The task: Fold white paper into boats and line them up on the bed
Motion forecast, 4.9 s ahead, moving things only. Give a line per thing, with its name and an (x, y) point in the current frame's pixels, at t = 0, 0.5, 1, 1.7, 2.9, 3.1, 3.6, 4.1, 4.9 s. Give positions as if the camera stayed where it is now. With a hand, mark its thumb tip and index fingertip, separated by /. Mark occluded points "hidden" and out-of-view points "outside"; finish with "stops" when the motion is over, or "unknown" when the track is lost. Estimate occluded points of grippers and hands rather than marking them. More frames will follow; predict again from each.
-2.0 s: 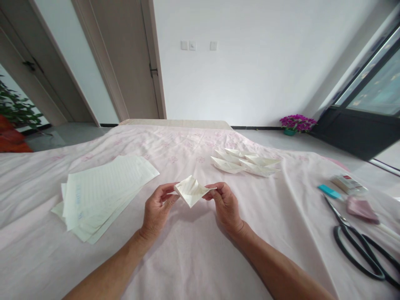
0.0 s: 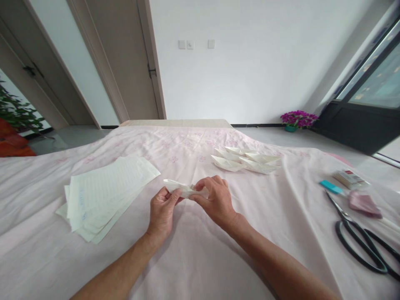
white paper boat: (184, 190) (185, 192) (187, 194) (189, 197) (187, 196) (189, 198) (195, 200) (196, 199) (192, 206)
left hand: (181, 189)/(180, 189) (175, 186)/(178, 188) (176, 185)/(181, 188) (181, 188)/(181, 187) (185, 197)/(187, 192) (183, 197)/(187, 192) (176, 193)/(181, 191) (195, 219)/(201, 204) (186, 211)/(189, 193)
right hand: (191, 195)/(197, 190) (195, 198)/(197, 201) (196, 199)/(200, 203) (198, 195)/(198, 197) (194, 207)/(188, 206) (195, 209)/(192, 208) (228, 209)/(214, 215) (204, 204)/(205, 190) (203, 210)/(197, 210)

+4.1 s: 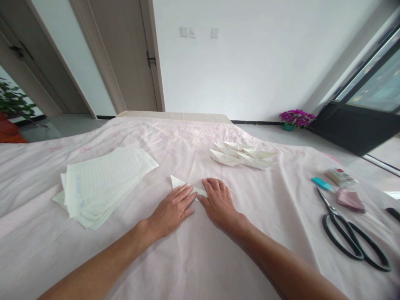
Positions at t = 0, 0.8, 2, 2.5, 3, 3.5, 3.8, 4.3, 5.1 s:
white paper boat: (194, 190) (190, 197) (186, 194) (189, 193) (192, 198) (193, 192) (193, 192) (193, 191) (187, 189)
left hand: (193, 209)/(199, 195) (183, 202)/(188, 184) (180, 197)/(182, 201) (184, 196)/(186, 200) (188, 197)/(193, 186) (186, 195)/(189, 195) (187, 196)/(191, 196) (184, 195)/(192, 189) (183, 183)/(182, 179)
right hand: (202, 195)/(203, 182) (201, 200)/(195, 201) (195, 199)/(193, 202) (197, 195)/(194, 199) (198, 196)/(197, 202) (203, 187)/(201, 197) (201, 190)/(200, 187) (199, 189)/(198, 192) (193, 182)/(192, 185)

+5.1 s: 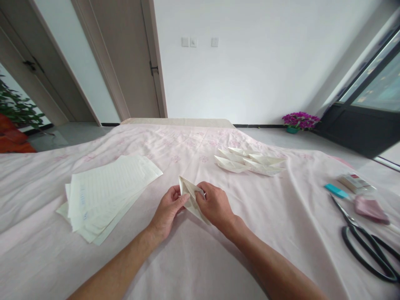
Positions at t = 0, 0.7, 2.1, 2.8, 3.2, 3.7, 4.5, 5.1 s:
white paper boat: (193, 200) (189, 203) (193, 196) (187, 187) (186, 185) (187, 190) (188, 187) (191, 188)
left hand: (189, 194)/(188, 189) (188, 198)/(187, 195) (185, 189)/(191, 187) (178, 185)/(183, 183) (177, 185)/(181, 185) (173, 181)/(170, 179) (174, 184)/(175, 182) (178, 191)/(179, 192)
right hand: (199, 192)/(198, 196) (197, 196)/(194, 195) (199, 192)/(196, 191) (192, 191)/(189, 181) (203, 198)/(193, 180) (206, 198)/(192, 183) (206, 190)/(202, 191) (197, 198)/(196, 197)

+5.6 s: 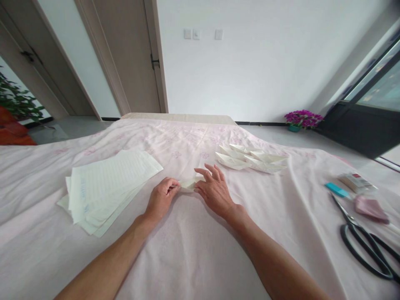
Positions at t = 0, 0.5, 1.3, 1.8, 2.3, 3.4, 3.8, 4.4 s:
white paper boat: (190, 184) (190, 184) (193, 184) (195, 184) (202, 188) (242, 183) (271, 173) (271, 177)
left hand: (179, 187)/(179, 189) (178, 186)/(178, 187) (177, 190)/(180, 187) (178, 190)/(180, 190) (193, 202)/(190, 202) (196, 194)/(200, 193) (198, 195)/(201, 197) (199, 196)/(201, 198)
right hand: (196, 190)/(198, 191) (200, 184)/(197, 185) (218, 189)/(208, 178) (218, 188)/(210, 182) (206, 210)/(199, 198) (266, 192)/(261, 191) (300, 186)/(292, 180) (301, 187)/(292, 183)

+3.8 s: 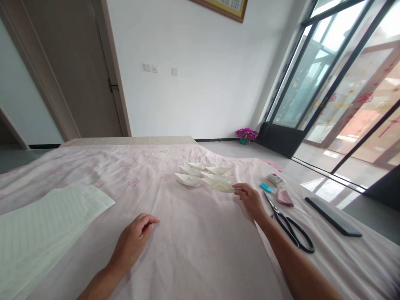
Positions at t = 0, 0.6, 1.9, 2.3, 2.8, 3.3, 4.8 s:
white paper boat: (219, 184) (220, 187) (240, 176) (238, 176) (243, 172) (223, 185) (214, 188)
right hand: (238, 191)/(233, 187) (240, 191)/(236, 189) (257, 181)/(253, 178) (255, 179)/(250, 177) (256, 177)/(253, 175) (241, 190)/(238, 189) (223, 191)/(212, 183)

